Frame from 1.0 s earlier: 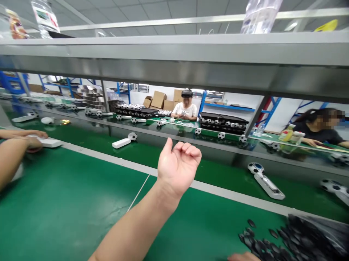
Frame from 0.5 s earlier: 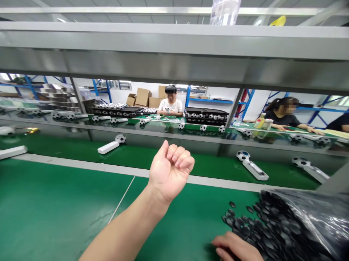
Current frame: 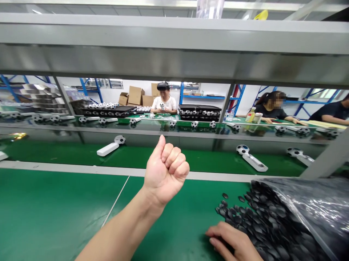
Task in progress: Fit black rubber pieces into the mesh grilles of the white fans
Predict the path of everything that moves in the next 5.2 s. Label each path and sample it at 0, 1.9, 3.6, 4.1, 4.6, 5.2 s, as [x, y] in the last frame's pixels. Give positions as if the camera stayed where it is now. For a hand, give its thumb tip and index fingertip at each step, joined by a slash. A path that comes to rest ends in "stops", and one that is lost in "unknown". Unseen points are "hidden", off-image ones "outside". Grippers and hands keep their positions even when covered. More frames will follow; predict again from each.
white soccer-ball fan with open handle and blue centre: [112, 146] [136, 142] [150, 151] stops
left hand: [165, 140]/[162, 162] [136, 145]/[138, 146] [152, 157]/[154, 152] [152, 157]/[153, 151] stops

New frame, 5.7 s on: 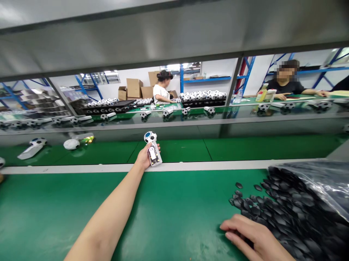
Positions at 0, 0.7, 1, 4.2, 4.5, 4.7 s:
white soccer-ball fan with open handle and blue centre: [153, 149] [154, 147] [156, 150] [250, 154] stops
white soccer-ball fan with mesh grille: [73, 144] [73, 144] [73, 144] hidden hidden [190, 232]
right hand: [228, 233]/[221, 233] [228, 233]/[221, 233] [228, 235]/[221, 233] [226, 224]/[220, 218] [238, 209]/[233, 197] [238, 206]/[238, 185]

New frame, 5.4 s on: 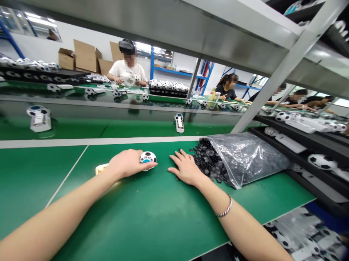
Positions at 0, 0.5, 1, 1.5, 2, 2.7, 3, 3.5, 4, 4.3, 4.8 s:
white soccer-ball fan with mesh grille: [142, 161] [156, 159] [157, 163] [155, 160] [156, 160] stops
black pentagonal rubber piece: hidden hidden hidden hidden [183, 160] [159, 168] [158, 166] [162, 167] stops
left hand: [155, 164]/[141, 163] [164, 167]/[156, 154] [164, 170]/[156, 160] [162, 167]/[157, 154] [163, 165]/[160, 153] [165, 170]/[160, 157] [166, 170]/[160, 156] [164, 169]/[160, 154] [166, 170]/[159, 159] stops
right hand: [169, 169]/[170, 157] [182, 155]/[182, 150] [180, 156]/[177, 155] [184, 156]/[181, 154] [183, 157]/[183, 159] [165, 169]/[159, 171] [163, 168]/[157, 167] [164, 168]/[165, 152] [165, 167]/[165, 152] [164, 167]/[164, 154] [163, 168]/[163, 152]

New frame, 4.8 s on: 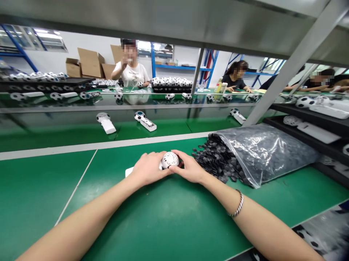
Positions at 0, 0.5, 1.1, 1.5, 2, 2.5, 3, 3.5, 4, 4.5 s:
black pentagonal rubber piece: [170, 167] [169, 166] [168, 166] [170, 170] [159, 163] [158, 165] [160, 165] [159, 165] hidden hidden
black pentagonal rubber piece: hidden hidden hidden hidden hidden [176, 162] [172, 167] [169, 168] [168, 168] [164, 169]
left hand: [174, 169]/[169, 157] [174, 170]/[169, 156] [171, 168]/[171, 154] [169, 171]/[171, 156] [158, 164]/[169, 151] [170, 173]/[173, 154] stops
right hand: [171, 168]/[170, 151] [171, 168]/[170, 152] [170, 167]/[170, 152] [178, 153]/[178, 147] [194, 149]/[193, 150] [178, 162]/[176, 162] [174, 167]/[175, 167] [171, 169]/[169, 152] [190, 149]/[189, 148] [187, 154]/[184, 155]

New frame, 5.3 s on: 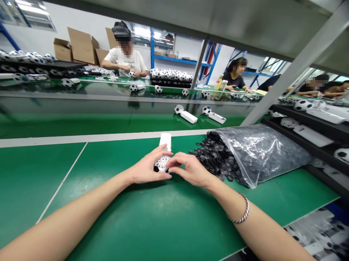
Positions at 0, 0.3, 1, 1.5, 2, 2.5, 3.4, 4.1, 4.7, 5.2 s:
white soccer-ball fan with mesh grille: [164, 156] [164, 156] [165, 156] [163, 156] [167, 155] [167, 158] [166, 157] [167, 158] [165, 158] [133, 104]
black pentagonal rubber piece: [167, 170] [168, 169] [167, 167] [165, 168] [157, 166] [153, 165] [154, 165] [154, 166] hidden hidden
black pentagonal rubber piece: hidden hidden hidden hidden [186, 169] [173, 163] [165, 166] [165, 166] [165, 164] hidden
left hand: [170, 176]/[174, 156] [169, 173]/[174, 155] [167, 170]/[173, 153] [166, 173]/[166, 154] [165, 170]/[168, 152] [162, 169]/[168, 155] [166, 169]/[169, 155] [165, 169]/[169, 155] [166, 171]/[168, 156] [135, 112]/[130, 105]
right hand: [170, 169]/[167, 169] [169, 169]/[169, 160] [167, 168]/[174, 160] [182, 180]/[183, 171] [185, 177]/[187, 173] [176, 164]/[172, 163] [168, 165]/[165, 164] [168, 164]/[168, 165] [168, 163]/[170, 162] [172, 161]/[173, 162]

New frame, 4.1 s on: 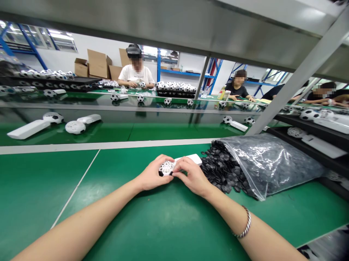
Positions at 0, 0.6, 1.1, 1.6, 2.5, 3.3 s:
white soccer-ball fan with mesh grille: [173, 165] [172, 165] [143, 114] [141, 122] [155, 124] [155, 124]
white soccer-ball fan with mesh grille: [82, 124] [82, 124] [82, 124] [82, 124] [135, 114] [155, 117]
left hand: [172, 177]/[175, 163] [172, 178]/[175, 163] [144, 122]/[140, 115] [143, 125]/[135, 115] [147, 127]/[144, 124] [150, 124]/[155, 123]

